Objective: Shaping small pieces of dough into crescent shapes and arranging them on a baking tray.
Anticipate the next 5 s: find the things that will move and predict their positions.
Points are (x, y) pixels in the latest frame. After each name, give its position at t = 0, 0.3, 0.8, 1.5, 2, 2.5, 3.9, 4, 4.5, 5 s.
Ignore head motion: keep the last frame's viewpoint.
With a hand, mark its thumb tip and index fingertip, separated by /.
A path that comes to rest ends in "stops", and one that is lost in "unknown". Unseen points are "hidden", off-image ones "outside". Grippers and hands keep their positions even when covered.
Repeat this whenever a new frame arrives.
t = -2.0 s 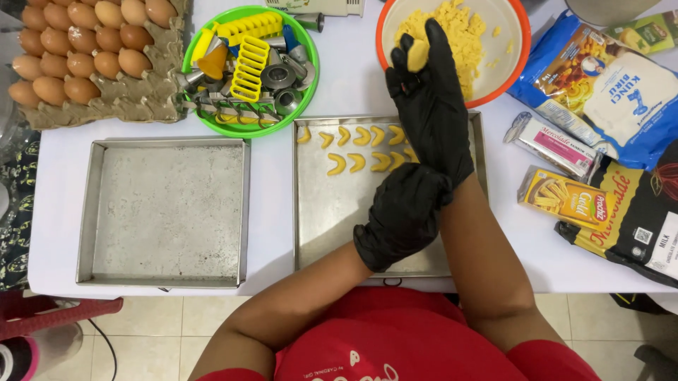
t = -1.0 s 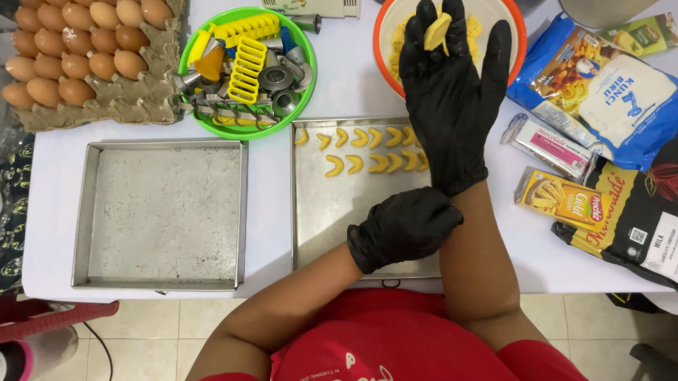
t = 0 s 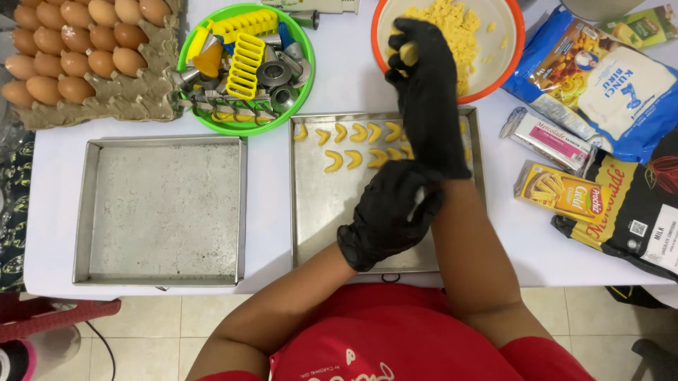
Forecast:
small piece of yellow dough: (409, 53) (430, 33) (445, 32) (384, 115) (382, 120) (388, 111) (374, 107) stops
left hand: (423, 187)/(428, 178) (424, 174)/(419, 151) (432, 170)/(425, 164) (352, 117)/(352, 119) (358, 109)/(347, 95) (389, 121)/(378, 94) (376, 114)/(370, 94) stops
right hand: (419, 36)/(401, 26) (472, 30)/(441, 1) (487, 26)/(458, 3) (381, 118)/(377, 99) (384, 121)/(381, 103) (397, 116)/(401, 87) (428, 83)/(448, 50) (424, 86)/(441, 54) (445, 85)/(455, 62) (443, 80)/(463, 47)

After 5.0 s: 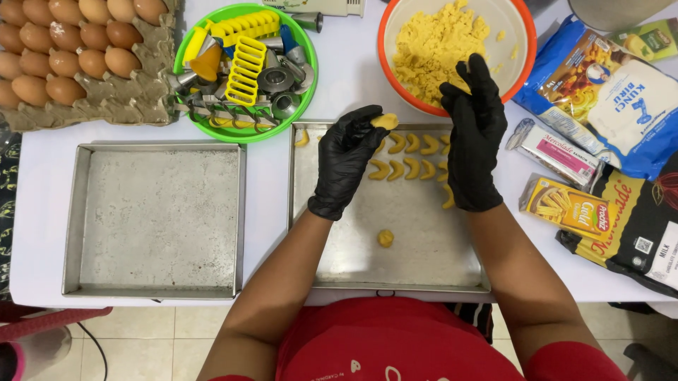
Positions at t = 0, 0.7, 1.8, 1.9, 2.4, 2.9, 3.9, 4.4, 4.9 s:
small piece of yellow dough: (386, 121) (392, 129) (405, 123) (416, 111) (403, 118) (396, 128) stops
left hand: (383, 132)/(378, 111) (396, 136)/(384, 113) (396, 129)/(393, 119) (391, 128)/(389, 116) (396, 133)/(388, 116) (396, 134)/(386, 119) (394, 133)/(386, 118) (390, 130)/(386, 120) (393, 134)/(390, 128)
right hand: (454, 95)/(477, 62) (389, 136)/(396, 119) (398, 126)/(406, 107) (406, 116)/(414, 98) (403, 120)/(409, 109) (390, 129)/(392, 115) (391, 137)/(397, 126) (390, 136)/(395, 122) (394, 133)/(398, 119)

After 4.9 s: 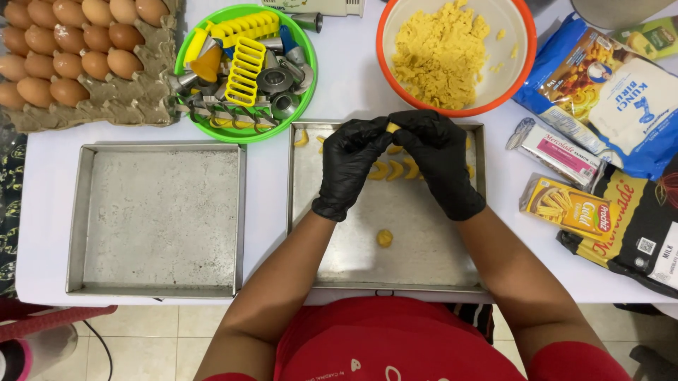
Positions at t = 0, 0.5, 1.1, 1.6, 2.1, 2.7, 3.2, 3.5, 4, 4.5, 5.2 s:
small piece of yellow dough: (392, 127) (397, 121) (363, 159) hidden hidden (350, 138) (337, 165) (339, 164) (351, 144) (347, 147) (341, 152)
left hand: (390, 133)/(388, 127) (396, 132)/(386, 111) (341, 109)/(375, 92) (299, 103)/(350, 83) (316, 107)/(363, 102) (310, 111)/(357, 94) (306, 110)/(352, 95) (304, 108)/(352, 94) (303, 108)/(348, 91) (301, 108)/(351, 97) (305, 108)/(352, 98)
right hand: (391, 131)/(395, 118) (390, 128)/(396, 107) (368, 162)/(372, 149) (341, 192)/(335, 176) (352, 176)/(341, 149) (358, 164)/(353, 141) (344, 204)/(336, 185) (353, 202)/(345, 184) (357, 168)/(349, 143) (350, 193)/(342, 172) (348, 178)/(335, 154)

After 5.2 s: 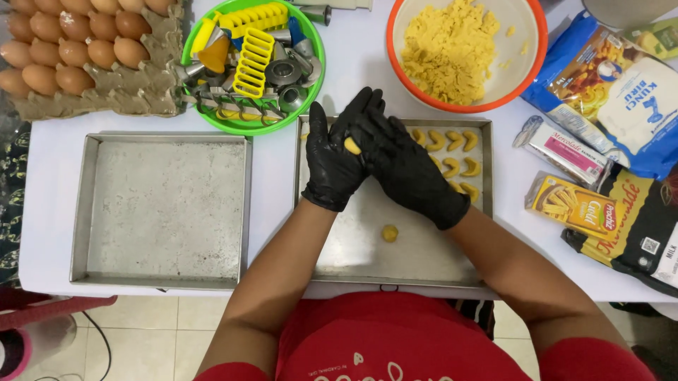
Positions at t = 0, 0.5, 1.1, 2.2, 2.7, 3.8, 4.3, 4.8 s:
small piece of yellow dough: (352, 145) (346, 152) (345, 154) hidden hidden hidden (379, 135) (414, 114)
left hand: (317, 100)/(364, 91) (306, 98)/(357, 85) (301, 105)/(359, 87) (328, 105)/(364, 89) (328, 98)/(363, 90) (337, 100)/(372, 93) (347, 102)/(377, 88) (382, 114)/(386, 94)
right hand: (358, 172)/(345, 147) (367, 167)/(359, 129) (353, 181)/(341, 156) (356, 183)/(335, 161) (350, 187)/(343, 165) (353, 175)/(348, 140) (376, 141)/(394, 102) (412, 118)/(411, 98)

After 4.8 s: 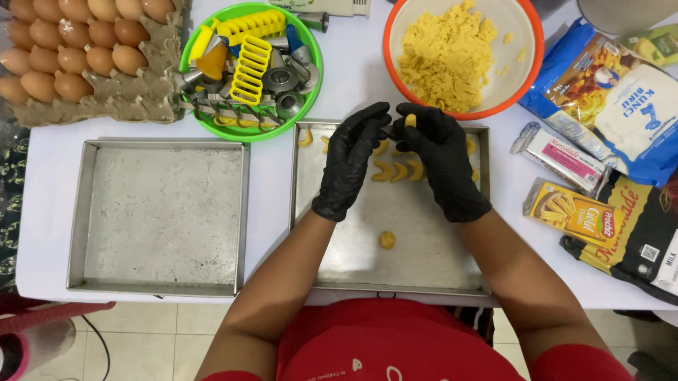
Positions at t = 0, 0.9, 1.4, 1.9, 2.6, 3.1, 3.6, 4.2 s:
small piece of yellow dough: (410, 121) (408, 123) (410, 120) (394, 128) (393, 127) (399, 125) (401, 126) (408, 127)
left hand: (377, 121)/(381, 100) (370, 119)/(379, 102) (404, 135)/(392, 106) (399, 136)/(389, 111) (401, 138)/(389, 116) stops
right hand: (407, 125)/(407, 105) (406, 125)/(408, 97) (401, 122)/(408, 103) (395, 135)/(400, 122) (395, 138)/(403, 122) (399, 131)/(410, 117) (398, 130)/(412, 115) (393, 136)/(406, 117)

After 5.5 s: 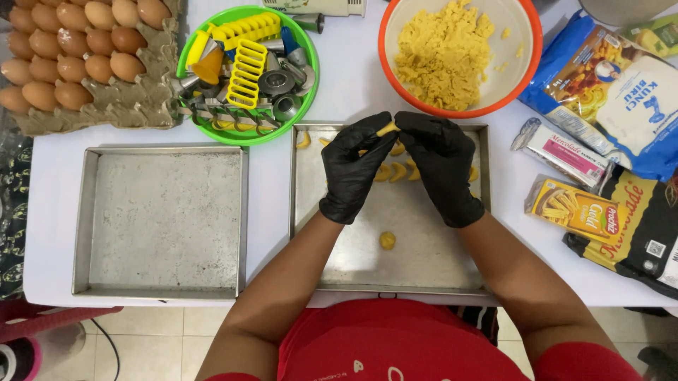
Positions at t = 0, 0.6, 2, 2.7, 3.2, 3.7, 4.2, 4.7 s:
right hand: (392, 134)/(403, 126) (397, 135)/(409, 119) (400, 128)/(409, 111) (407, 123)/(413, 107) (403, 126)/(408, 108) (399, 127)/(404, 111) stops

